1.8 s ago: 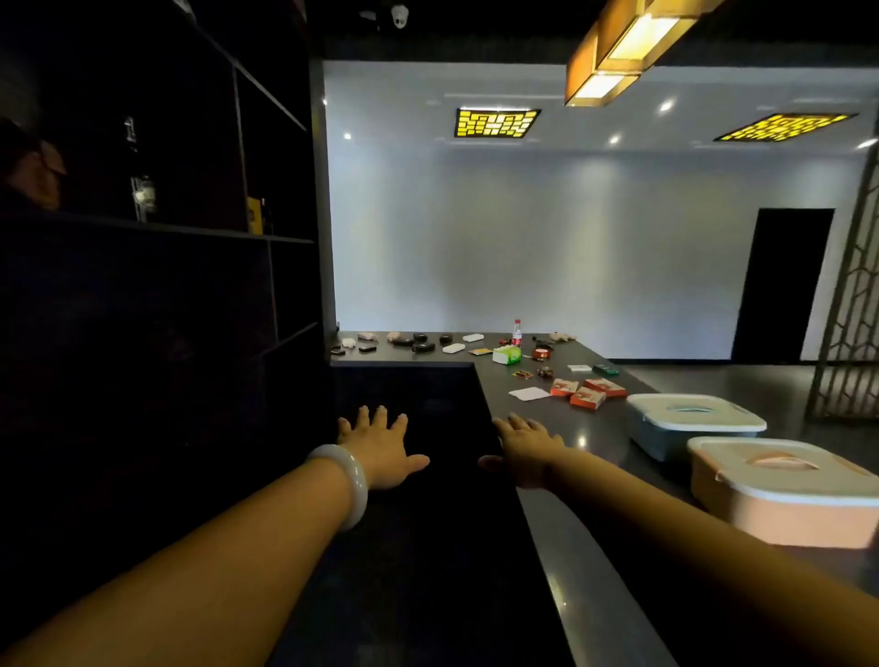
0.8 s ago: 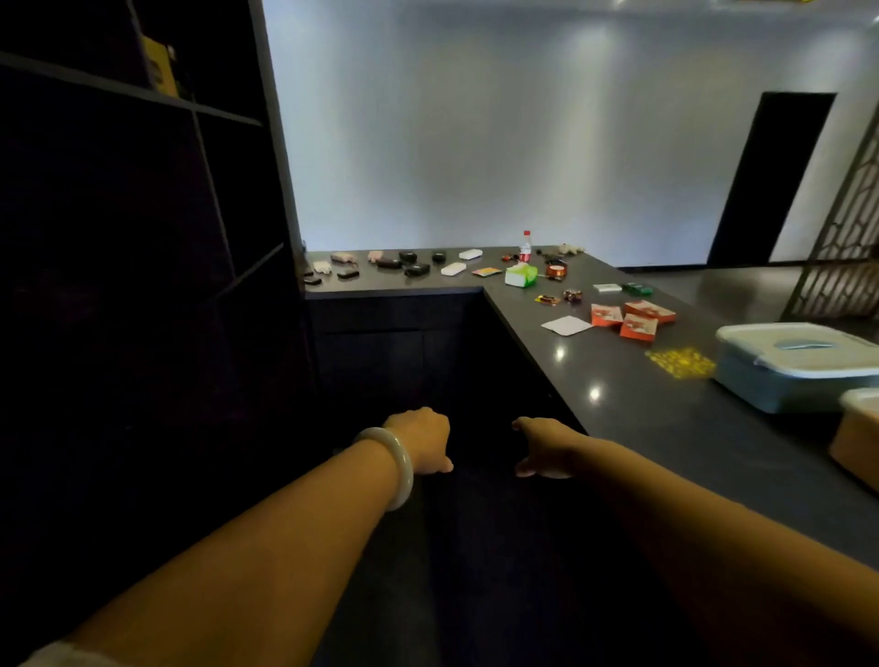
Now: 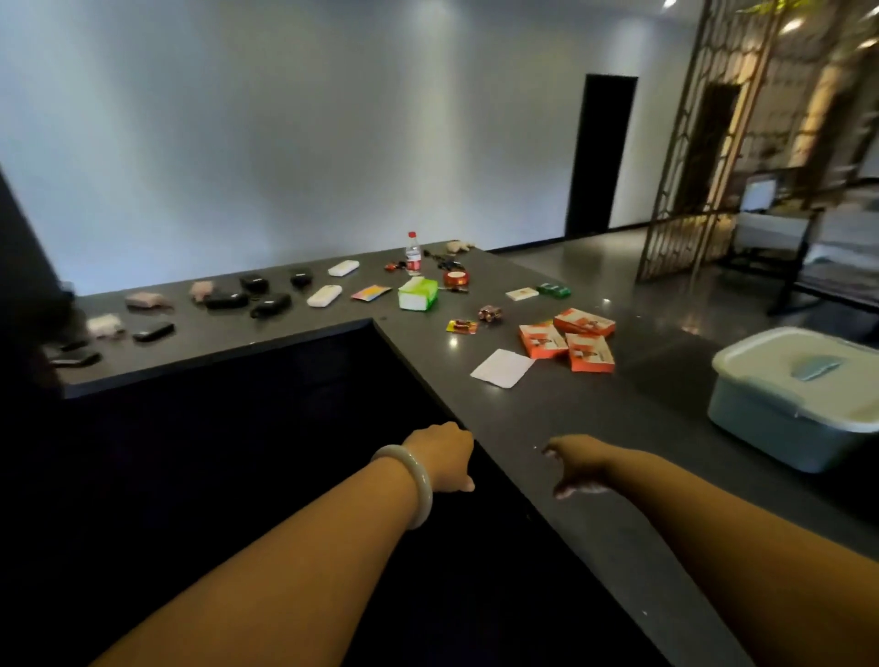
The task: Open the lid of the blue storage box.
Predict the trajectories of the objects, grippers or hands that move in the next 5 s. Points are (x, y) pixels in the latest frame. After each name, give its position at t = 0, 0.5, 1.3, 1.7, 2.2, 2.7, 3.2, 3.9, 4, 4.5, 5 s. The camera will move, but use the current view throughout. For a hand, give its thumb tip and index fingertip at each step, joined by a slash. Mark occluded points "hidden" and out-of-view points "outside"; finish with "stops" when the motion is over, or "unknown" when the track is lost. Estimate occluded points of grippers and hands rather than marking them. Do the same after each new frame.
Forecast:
blue storage box: (794, 415) (794, 415) (783, 421) (790, 434) (727, 429) (626, 432) (587, 432) (569, 407) stops
cream lid with blue handle: (813, 371) (813, 371) (812, 374) (818, 389) (747, 386) (642, 387) (600, 388) (572, 361) stops
left hand: (473, 482)/(463, 447) (562, 404)/(573, 385) (751, 346)/(748, 335) (763, 342)/(757, 347) (698, 343)/(697, 343) (606, 347)/(608, 343) (572, 354)/(575, 345) (577, 380)/(597, 364) (577, 380)/(597, 365) (575, 381)/(596, 367) (587, 369)/(606, 356)
right hand: (552, 491)/(545, 447) (651, 440)/(685, 421) (836, 384)/outside (862, 375)/outside (809, 383)/(855, 386) (693, 390)/(741, 392) (650, 393)/(698, 398) (535, 413)/(544, 399) (537, 415)/(547, 402) (538, 406)/(551, 401) (602, 382)/(627, 371)

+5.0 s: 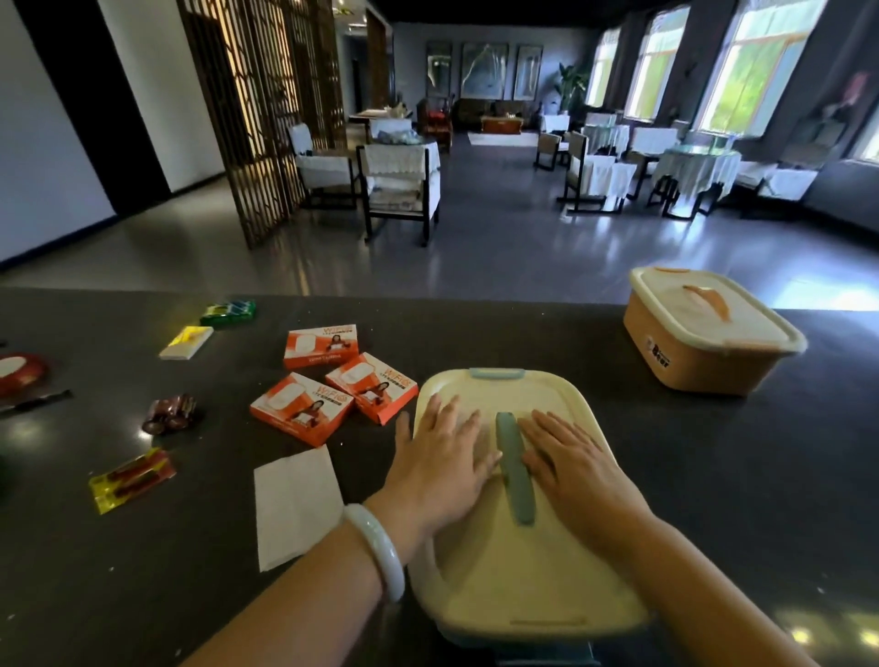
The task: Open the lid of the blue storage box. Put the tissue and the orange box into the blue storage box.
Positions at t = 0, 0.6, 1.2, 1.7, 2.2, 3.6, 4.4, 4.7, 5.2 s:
blue storage box: (518, 536) (518, 536) (518, 536) (518, 536) (518, 536) (518, 536) (518, 536) (518, 536) (508, 488)
cream lid with blue handle: (516, 479) (516, 479) (516, 479) (516, 479) (521, 480) (731, 519) (715, 536) (707, 503) (707, 503)
left hand: (498, 448)/(480, 405) (499, 429)/(482, 387) (497, 430)/(481, 388) (499, 430)/(482, 388) (496, 429)/(479, 385) (703, 496)/(647, 445) (732, 498)/(682, 456) (611, 449)/(583, 410) (411, 438)/(404, 421)
right hand: (526, 452)/(523, 412) (498, 372)/(500, 373) (500, 366)/(498, 375) (514, 385)/(528, 350) (554, 432)/(594, 398) (787, 486)/(806, 454) (755, 457)/(770, 429) (635, 432)/(631, 408) (568, 442)/(566, 403)

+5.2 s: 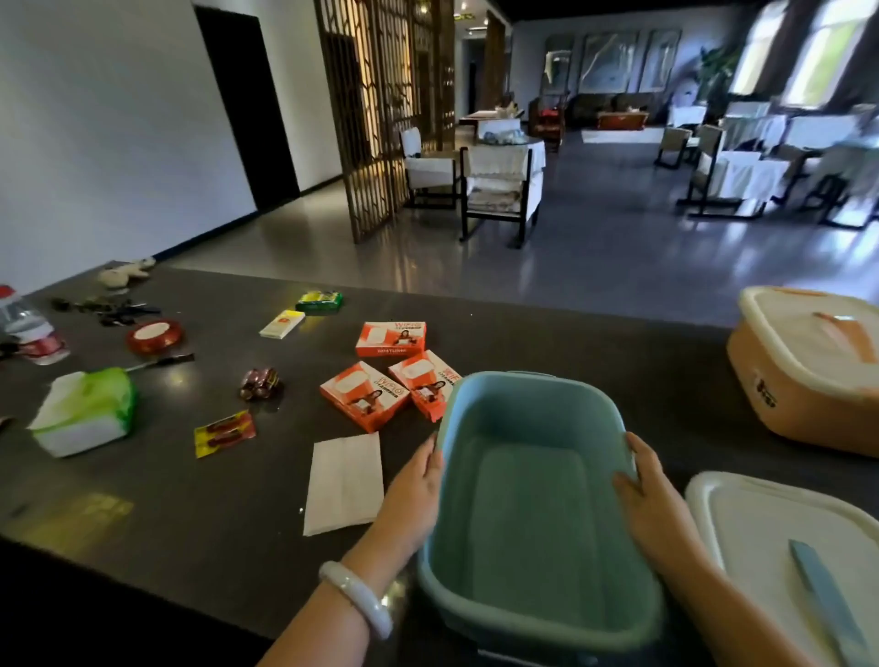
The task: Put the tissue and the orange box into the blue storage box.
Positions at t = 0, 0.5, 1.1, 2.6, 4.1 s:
blue storage box: (538, 512) (547, 505) (544, 492) stops
white tissue: (343, 483) (343, 483) (348, 481) (383, 461) (555, 418)
orange WiFi box: (364, 395) (364, 395) (364, 395) (367, 392) (438, 341)
left hand: (442, 441)/(442, 424) (442, 441)/(442, 420) (366, 427)/(367, 416) (331, 400)/(336, 364) (430, 362)/(406, 304)
right hand: (616, 476)/(622, 433) (618, 475)/(624, 435) (465, 391)/(475, 363) (367, 432)/(392, 425) (549, 388)/(553, 377)

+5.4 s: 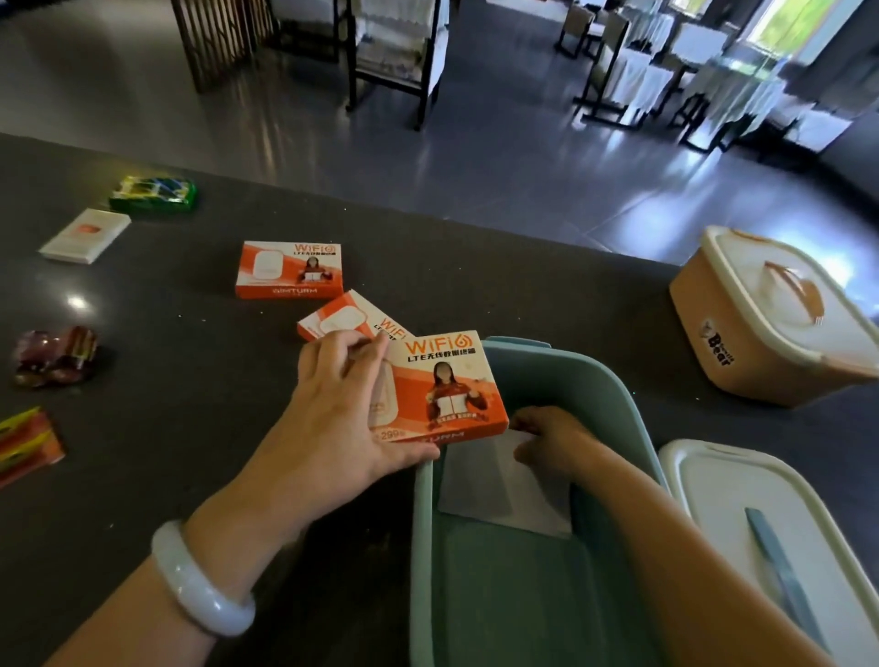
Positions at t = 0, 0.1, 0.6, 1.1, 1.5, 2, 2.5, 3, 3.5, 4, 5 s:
white tissue: (503, 484) (504, 481) (502, 480) (502, 473) (494, 466) (511, 487) stops
orange WiFi box: (433, 388) (433, 387) (440, 379) (438, 379) (439, 380) (442, 383) (571, 442) (542, 435) (523, 452) (518, 456) (522, 460)
left hand: (442, 450)/(386, 316) (442, 450)/(388, 316) (445, 441)/(398, 309) (446, 438)/(394, 312) (447, 441)/(394, 312) (456, 441)/(400, 311) (574, 501)/(545, 360) (557, 479)/(525, 384) (535, 507)/(516, 403) (523, 514)/(512, 411) (533, 505)/(525, 388)
right hand: (511, 454)/(504, 436) (511, 447)/(504, 432) (509, 443)/(501, 421) (513, 466)/(514, 435) (501, 495)/(512, 432) (518, 452)/(523, 403) (615, 397)/(606, 362) (622, 393)/(611, 358) stops

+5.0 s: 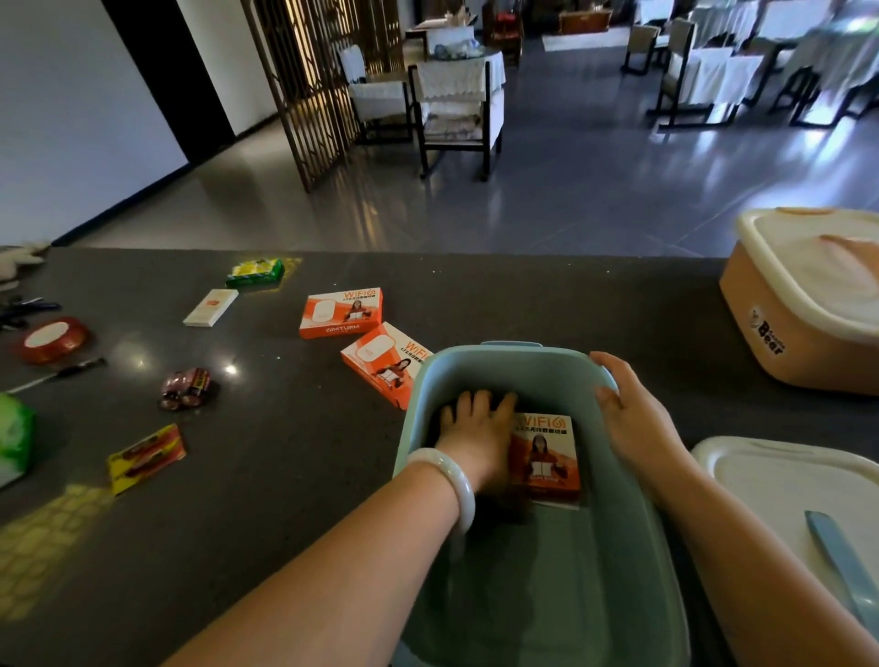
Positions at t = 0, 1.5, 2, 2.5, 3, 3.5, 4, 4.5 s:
orange WiFi box: (341, 312) (341, 312) (340, 309) (308, 330) (290, 286) (443, 343) (510, 423) (511, 439)
orange WiFi box: (386, 362) (397, 369) (396, 369) (383, 366) (427, 283) (618, 351) (616, 368) (610, 372)
left hand: (527, 493)/(519, 387) (325, 403)/(320, 364) (339, 337)/(333, 278) (311, 360)/(298, 308) (307, 334)/(276, 260) (449, 399)/(430, 287) (498, 447)/(497, 353) (512, 457)/(502, 387)
right hand: (597, 382)/(591, 348) (358, 389)/(397, 324) (362, 390)/(399, 325) (352, 388)/(387, 319) (394, 321)/(431, 216) (572, 392)/(664, 299) (580, 408)/(647, 343) (578, 408)/(639, 349)

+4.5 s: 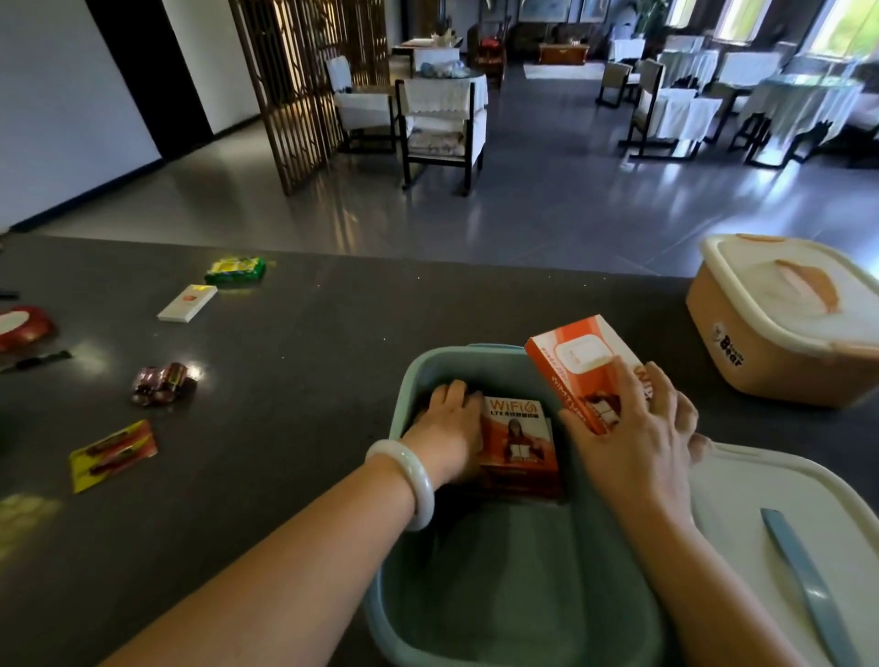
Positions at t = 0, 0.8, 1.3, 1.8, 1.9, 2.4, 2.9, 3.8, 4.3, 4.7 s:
orange WiFi box: (501, 436) (503, 443) (504, 443) (474, 479) stops
orange WiFi box: (592, 377) (593, 379) (593, 380) (588, 378) (580, 374) (489, 414) (493, 425) stops
left hand: (497, 458)/(489, 390) (488, 476)/(494, 400) (477, 469)/(490, 400) (481, 406)/(481, 346) (448, 371)/(431, 335) (411, 367)/(422, 372) (411, 368)/(420, 390) stops
right hand: (564, 409)/(620, 355) (566, 409)/(624, 357) (566, 408)/(623, 357) (563, 411)/(614, 355) (557, 409)/(608, 351) (495, 457)/(487, 360) (490, 467)/(482, 374) (489, 462)/(478, 381) (494, 469)/(481, 379) (483, 469)/(478, 379)

